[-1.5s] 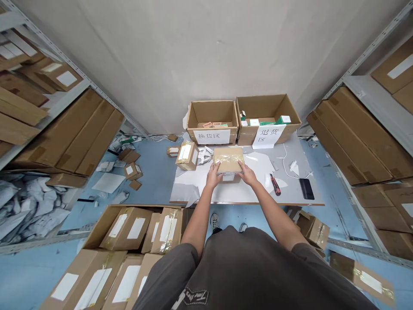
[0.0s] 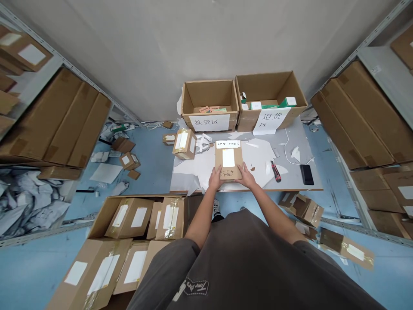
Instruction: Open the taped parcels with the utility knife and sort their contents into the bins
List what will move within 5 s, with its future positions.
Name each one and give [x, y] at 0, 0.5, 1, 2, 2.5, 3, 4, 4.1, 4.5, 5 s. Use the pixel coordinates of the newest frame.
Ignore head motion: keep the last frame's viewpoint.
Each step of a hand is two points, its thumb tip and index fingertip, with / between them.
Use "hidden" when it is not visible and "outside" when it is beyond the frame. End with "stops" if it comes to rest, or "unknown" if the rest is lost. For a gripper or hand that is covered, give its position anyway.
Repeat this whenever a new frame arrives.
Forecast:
taped cardboard parcel with white labels: [228, 160] [232, 156] [228, 159] [236, 157] [229, 161] [228, 156] [224, 157] [224, 157] [231, 154] [222, 159]
left hand: [226, 182]/[221, 165] [229, 179]/[220, 163] [224, 181]/[215, 164] [228, 179]/[221, 165] [224, 183]/[220, 166] [226, 179]/[220, 164] [221, 178]/[217, 164] [222, 177]/[217, 163] [225, 176]/[217, 164] [221, 182]/[211, 165]
right hand: [234, 180]/[237, 166] [234, 176]/[234, 164] [230, 180]/[230, 165] [232, 176]/[227, 163] [238, 182]/[239, 166] [237, 176]/[235, 164] [234, 176]/[232, 164] stops

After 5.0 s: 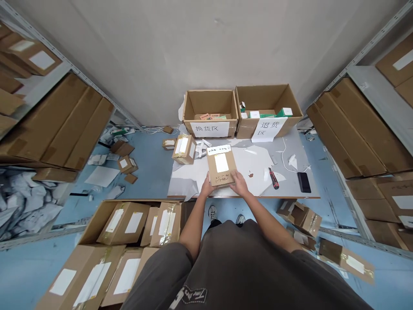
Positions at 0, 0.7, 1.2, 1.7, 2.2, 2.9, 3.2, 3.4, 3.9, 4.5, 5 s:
taped cardboard parcel with white labels: [221, 164] [231, 162] [226, 165] [226, 163] [226, 164] [225, 164] [225, 166] [224, 166] [213, 174] stops
red and black utility knife: [274, 178] [274, 178] [274, 178] [278, 174] [272, 174] [270, 169] [255, 169] [244, 168] [213, 164] [202, 164] [213, 170]
left hand: [219, 187]/[210, 170] [224, 184]/[217, 171] [221, 189]/[212, 171] [237, 177]/[232, 165] [231, 184]/[225, 171] [227, 180]/[222, 170] [220, 160]/[214, 149] [218, 161]/[215, 148] [207, 171]/[195, 165] stops
right hand: [231, 185]/[229, 171] [232, 180]/[226, 169] [229, 185]/[226, 173] [274, 178]/[279, 168] [271, 181]/[274, 174] [265, 173]/[271, 171] [254, 168]/[256, 169] [244, 165]/[245, 167] [209, 160]/[211, 161] [204, 168]/[200, 160] unknown

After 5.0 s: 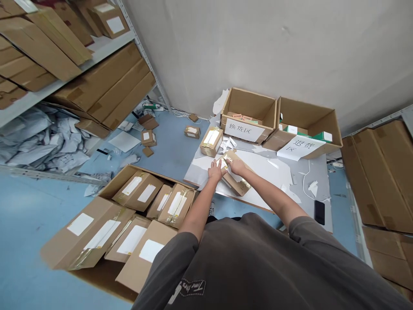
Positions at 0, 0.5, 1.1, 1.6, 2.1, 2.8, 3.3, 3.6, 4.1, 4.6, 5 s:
red and black utility knife: [237, 169] [245, 178] [273, 194] [287, 188] [274, 190] [265, 190] [262, 196] [277, 192] [279, 186] [261, 188] [260, 185]
left hand: [227, 169]/[221, 159] [226, 169]/[220, 159] [228, 168]/[221, 158] [242, 191]/[248, 175] [245, 192]/[249, 176] [242, 192]/[249, 178] [243, 191]/[248, 176] [246, 182]/[248, 172] [245, 179]/[253, 166] [245, 175]/[253, 167] [244, 177]/[254, 170]

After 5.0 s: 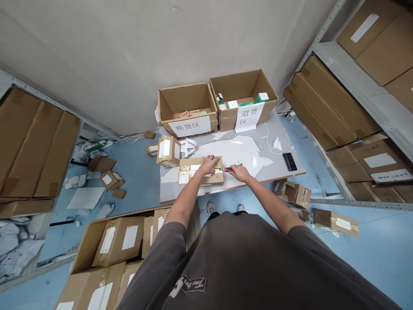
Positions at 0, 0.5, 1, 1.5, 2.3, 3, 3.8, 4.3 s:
taped cardboard parcel with white labels: [201, 171] [201, 174] [200, 174] [200, 176] [206, 171] [211, 170] [207, 163] [208, 165]
red and black utility knife: [228, 171] [228, 169] [225, 165] [237, 160] [236, 160] [235, 163] [244, 163] [234, 164]
left hand: [213, 171]/[220, 160] [212, 171]/[216, 163] [212, 172]/[216, 165] [214, 182]/[214, 165] [212, 161]/[199, 155] [202, 188]/[213, 173] [218, 176]/[220, 162] [222, 177]/[222, 161]
right hand: [229, 172]/[230, 170] [228, 171]/[229, 168] [228, 168]/[229, 166] [238, 162]/[238, 160] [235, 161]/[234, 159] [235, 154]/[235, 160] [243, 157]/[244, 161] [232, 164]/[235, 166]

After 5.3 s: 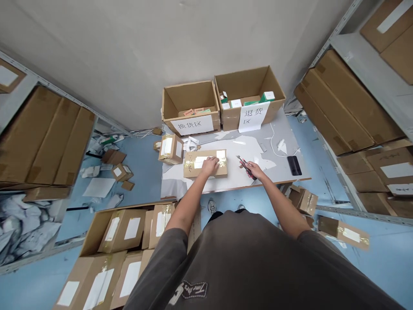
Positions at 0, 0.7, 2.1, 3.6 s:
red and black utility knife: [247, 168] [238, 161] [235, 161] [262, 168]
left hand: [219, 165]/[220, 160] [219, 165]/[221, 152] [217, 165]/[219, 155] [203, 177]/[201, 168]
right hand: [243, 162]/[244, 167] [238, 155]/[237, 158] [233, 163]/[233, 160] [229, 168]/[228, 165]

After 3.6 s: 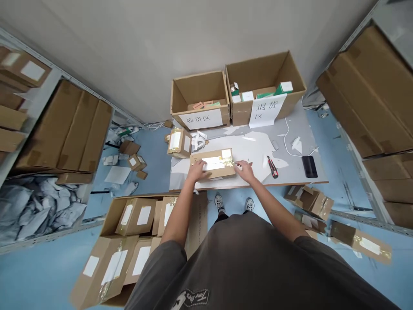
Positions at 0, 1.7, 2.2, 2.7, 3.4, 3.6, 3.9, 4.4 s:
left hand: [209, 173]/[208, 164] [193, 172]/[191, 162] [212, 171]/[204, 162] [212, 190]/[207, 166] [211, 190]/[209, 186] [207, 189]/[207, 187] [201, 191]/[201, 188] [204, 186]/[204, 183]
right hand: [237, 166]/[236, 162] [226, 166]/[226, 153] [231, 167]/[233, 167] [228, 167]/[227, 168] [221, 142]/[222, 142] [221, 135]/[224, 136] [215, 141]/[221, 142] [213, 169]/[217, 163]

